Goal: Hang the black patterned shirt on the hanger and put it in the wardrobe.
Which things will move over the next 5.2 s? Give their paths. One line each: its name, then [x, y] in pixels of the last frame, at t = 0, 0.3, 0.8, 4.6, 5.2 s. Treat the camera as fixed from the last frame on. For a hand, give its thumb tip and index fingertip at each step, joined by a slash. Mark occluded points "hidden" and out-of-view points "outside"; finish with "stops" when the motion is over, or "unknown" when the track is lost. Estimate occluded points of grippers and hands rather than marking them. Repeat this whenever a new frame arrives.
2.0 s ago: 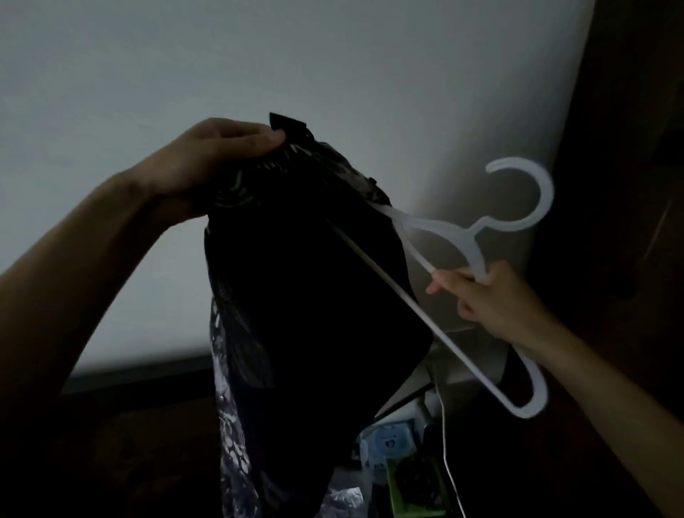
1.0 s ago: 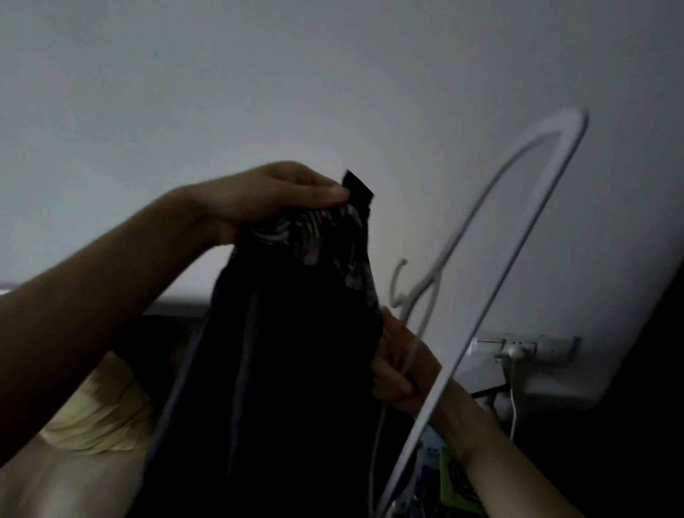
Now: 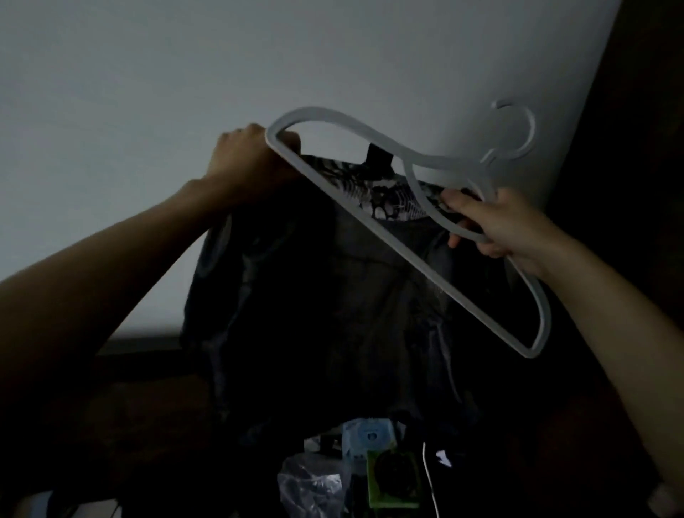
white plastic hanger: [433, 214] [477, 198] [433, 289] [391, 239] [410, 220]
black patterned shirt: [342, 310] [356, 295] [331, 331] [378, 350] [396, 345]
left hand: [300, 158]/[285, 160] [322, 173]/[321, 169] [351, 164]/[344, 164] [365, 210]/[360, 203] [385, 208]/[385, 228]
right hand: [445, 187]/[442, 208] [496, 160]/[505, 186] [431, 246]/[433, 289] [415, 216]/[447, 211] [412, 323]/[368, 284]

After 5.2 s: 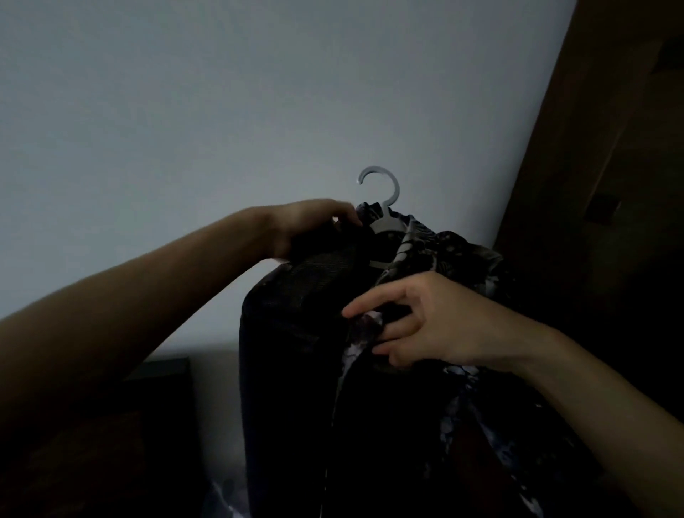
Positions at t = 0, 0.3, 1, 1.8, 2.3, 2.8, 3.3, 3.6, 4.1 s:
white plastic hanger: [385, 246] [400, 256] [418, 214] [417, 215] [416, 174] [427, 199] [454, 227] [434, 219] [408, 223]
black patterned shirt: [374, 385] [372, 373] [367, 382] [328, 373] [331, 365] [332, 376] [335, 397] [342, 388] [325, 383]
left hand: [359, 232]/[359, 253] [331, 227]/[339, 229] [357, 216]/[384, 232] [341, 282]/[354, 270] [371, 232]/[353, 222] [362, 260]/[357, 230] [381, 273]/[389, 237] [373, 268]/[382, 238] [364, 259]/[364, 242]
right hand: [393, 362]/[346, 319] [412, 334]/[405, 323] [329, 314]/[338, 302] [431, 389]/[435, 383] [385, 300]/[389, 306] [367, 300]/[380, 302] [355, 340]/[359, 341] [395, 304]/[419, 305] [421, 356]/[423, 357]

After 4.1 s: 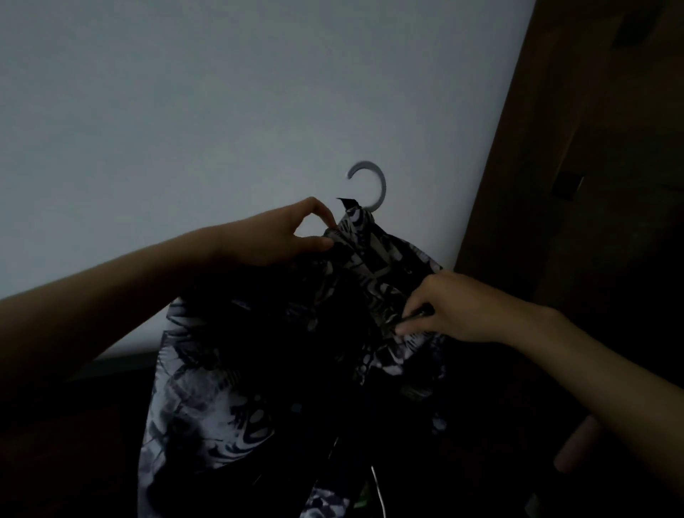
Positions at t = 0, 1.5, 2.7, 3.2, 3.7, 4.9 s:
white plastic hanger: [377, 201] [352, 168] [330, 156] [329, 146] [326, 148] [388, 273]
black patterned shirt: [299, 363] [258, 352] [228, 345] [230, 349] [225, 350] [306, 332]
left hand: [334, 238]/[334, 222] [295, 192]/[289, 207] [274, 183]/[270, 197] [275, 177]/[272, 190] [271, 178]/[269, 192] [292, 189]/[290, 207]
right hand: [393, 331]/[395, 332] [391, 350]/[392, 343] [351, 322]/[363, 324] [392, 276]/[397, 282] [357, 290]/[367, 293] [376, 217]/[372, 202]

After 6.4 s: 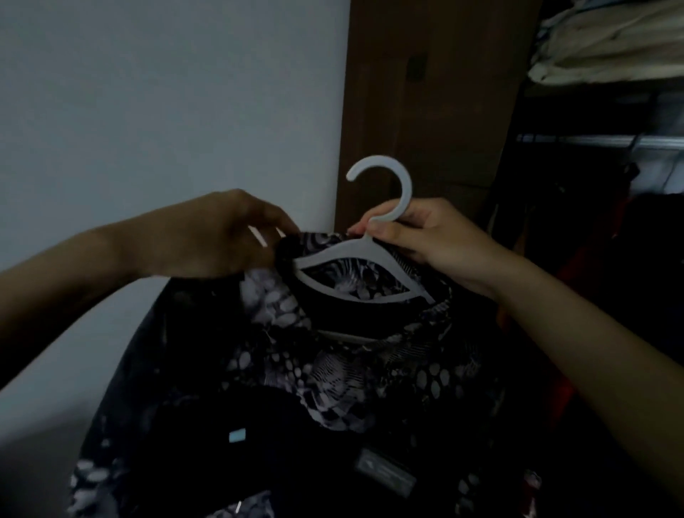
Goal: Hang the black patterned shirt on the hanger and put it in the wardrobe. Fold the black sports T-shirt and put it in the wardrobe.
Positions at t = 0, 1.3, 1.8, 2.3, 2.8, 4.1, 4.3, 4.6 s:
white plastic hanger: [361, 288] outside outside outside [655, 158] hidden hidden hidden
black patterned shirt: [315, 401] [627, 445] outside [607, 261] [608, 280] hidden hidden hidden
left hand: [283, 253]/[305, 246] [596, 260]/[589, 250] [583, 215]/[568, 226] [602, 185]/[578, 197] [575, 200]/[561, 203] unknown
right hand: [373, 225]/[359, 229] outside outside [632, 191]/[631, 189] [613, 209]/[627, 207] unknown

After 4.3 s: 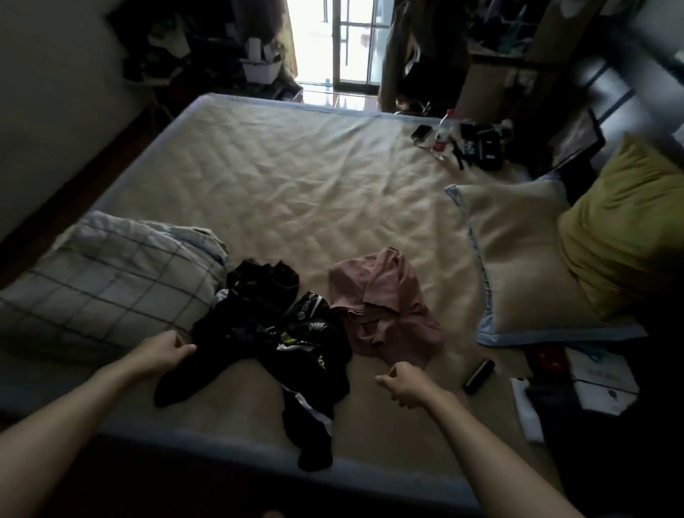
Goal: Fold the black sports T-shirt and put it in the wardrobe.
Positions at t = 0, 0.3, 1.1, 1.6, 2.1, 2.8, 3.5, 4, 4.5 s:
black sports T-shirt with yellow print: [310, 368] [310, 368] [306, 361] [356, 298] [521, 286] outside outside hidden hidden
left hand: [193, 348]/[176, 361] [209, 337]/[196, 341] [232, 302]/[230, 305] [307, 185]/[307, 190] outside [638, 452]/outside unknown
right hand: [375, 378]/[391, 395] [319, 353]/[332, 359] [305, 339]/[311, 345] [405, 282]/[402, 293] [614, 218]/[631, 206] unknown

